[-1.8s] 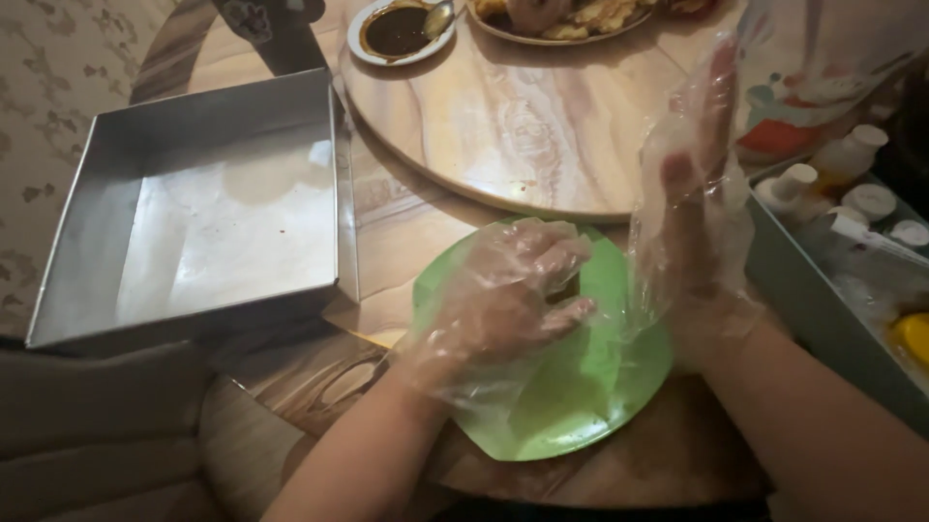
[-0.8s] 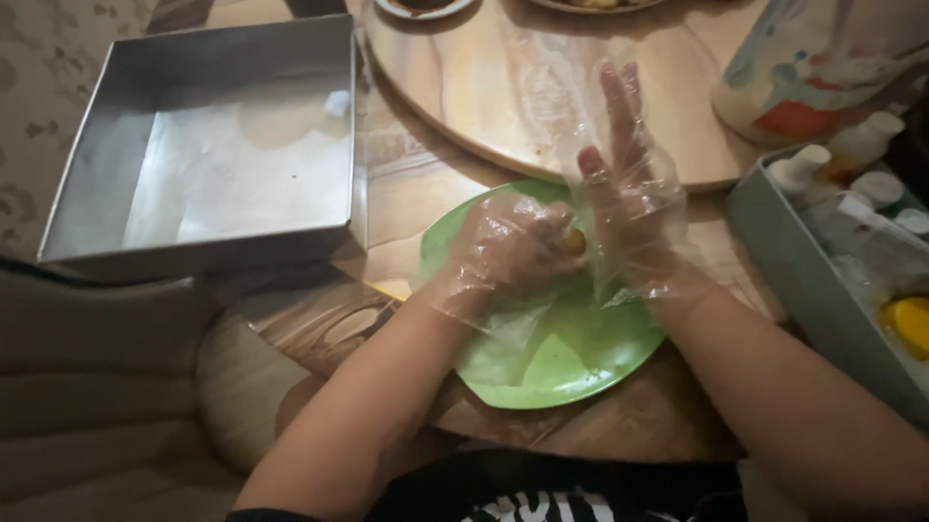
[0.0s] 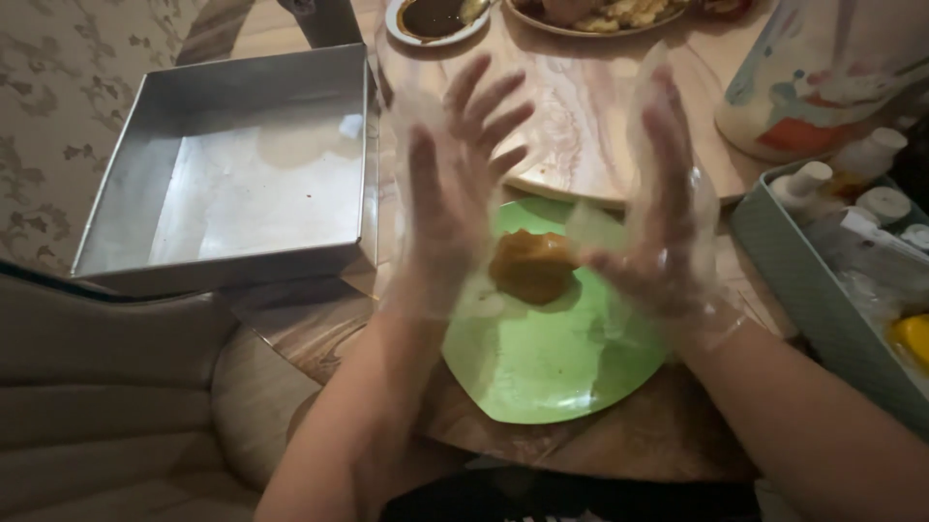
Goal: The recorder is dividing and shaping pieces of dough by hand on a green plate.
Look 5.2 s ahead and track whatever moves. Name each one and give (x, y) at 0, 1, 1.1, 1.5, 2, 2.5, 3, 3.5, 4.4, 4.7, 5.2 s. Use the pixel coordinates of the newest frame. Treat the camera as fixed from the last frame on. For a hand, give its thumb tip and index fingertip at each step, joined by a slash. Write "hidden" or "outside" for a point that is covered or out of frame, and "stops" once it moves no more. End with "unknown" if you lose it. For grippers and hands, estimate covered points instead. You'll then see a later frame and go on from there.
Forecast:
brown dough lump: (533, 267) (533, 267) (520, 272) (519, 273) (519, 285) (524, 277) (522, 280) (522, 279) (536, 276) (533, 276) (528, 271)
left hand: (424, 135)/(493, 62) (379, 116)/(432, 58) (364, 115)/(434, 61) (356, 113)/(431, 76) (348, 123)/(430, 91) (349, 123)/(429, 87) (351, 118)/(434, 83) stops
right hand: (569, 255)/(640, 116) (495, 302)/(458, 241) (490, 310)/(455, 256) (500, 304)/(485, 274) (497, 301)/(515, 300) (497, 291)/(528, 285) (503, 316)/(472, 247) (502, 311)/(489, 260) (517, 296)/(484, 259) (511, 290)/(506, 277) (482, 284)/(531, 284)

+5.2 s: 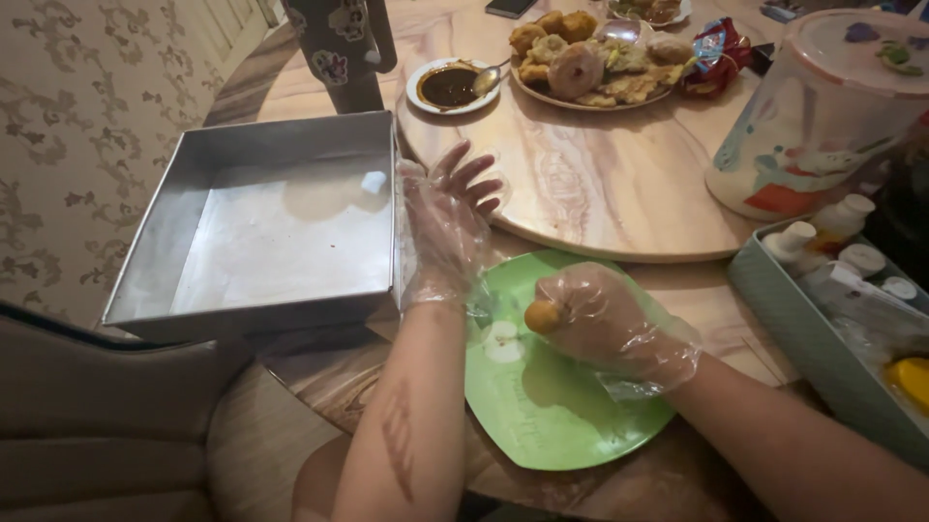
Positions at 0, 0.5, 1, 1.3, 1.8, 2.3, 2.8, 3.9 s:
brown dough lump: (546, 315) (584, 325) (576, 319) (550, 329) (545, 326) (543, 325) (546, 325) (547, 314)
right hand: (515, 323)/(562, 323) (579, 317)/(564, 300) (548, 331)/(551, 294) (531, 325)/(544, 317) (541, 330)/(553, 327) (541, 325)/(549, 323) (521, 338)/(508, 293) (517, 318)/(517, 248)

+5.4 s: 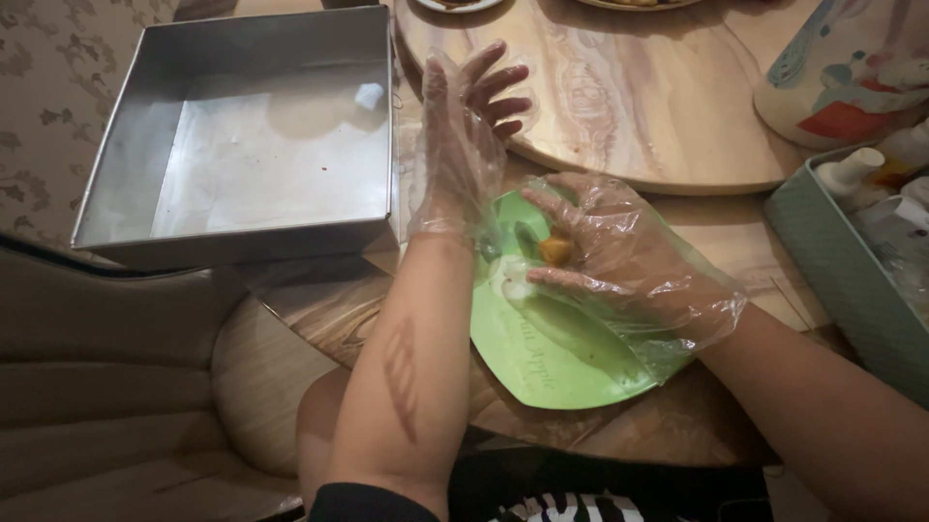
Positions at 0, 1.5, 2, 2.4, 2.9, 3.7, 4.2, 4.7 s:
brown dough lump: (559, 251) (555, 252) (559, 252) (557, 253) (555, 256) (552, 261) (547, 267) (549, 268)
left hand: (428, 75)/(503, 46) (594, 136)/(592, 106) (596, 140)/(592, 107) (597, 140)/(593, 113) (592, 143)/(588, 119) (596, 143)/(590, 118) stops
right hand: (534, 278)/(526, 189) (526, 276)/(498, 193) (532, 276)/(508, 195) (528, 278)/(507, 198) (530, 276)/(548, 251) (549, 281)/(559, 262) (545, 269)/(561, 261) (535, 281)/(548, 255)

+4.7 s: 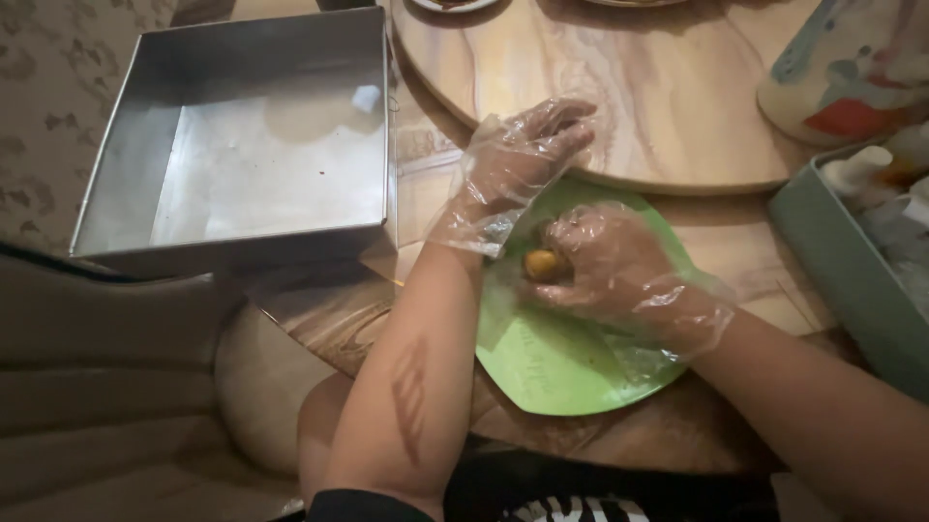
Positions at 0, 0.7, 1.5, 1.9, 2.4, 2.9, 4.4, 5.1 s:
brown dough lump: (547, 265) (571, 251) (544, 259) (547, 256) (560, 255) (549, 250) (557, 253) (590, 253)
left hand: (592, 129)/(588, 110) (581, 91)/(592, 104) (578, 105)/(593, 85) (572, 74)/(590, 86) (571, 131)/(577, 83) (577, 66)/(591, 82) (564, 81)/(571, 88) (538, 110)/(546, 80)
right hand: (533, 278)/(546, 251) (595, 290)/(577, 237) (537, 274)/(586, 263) (552, 232)/(575, 253) (606, 296)/(613, 220) (589, 239)/(603, 247) (621, 213)/(640, 223) (609, 231)/(616, 225)

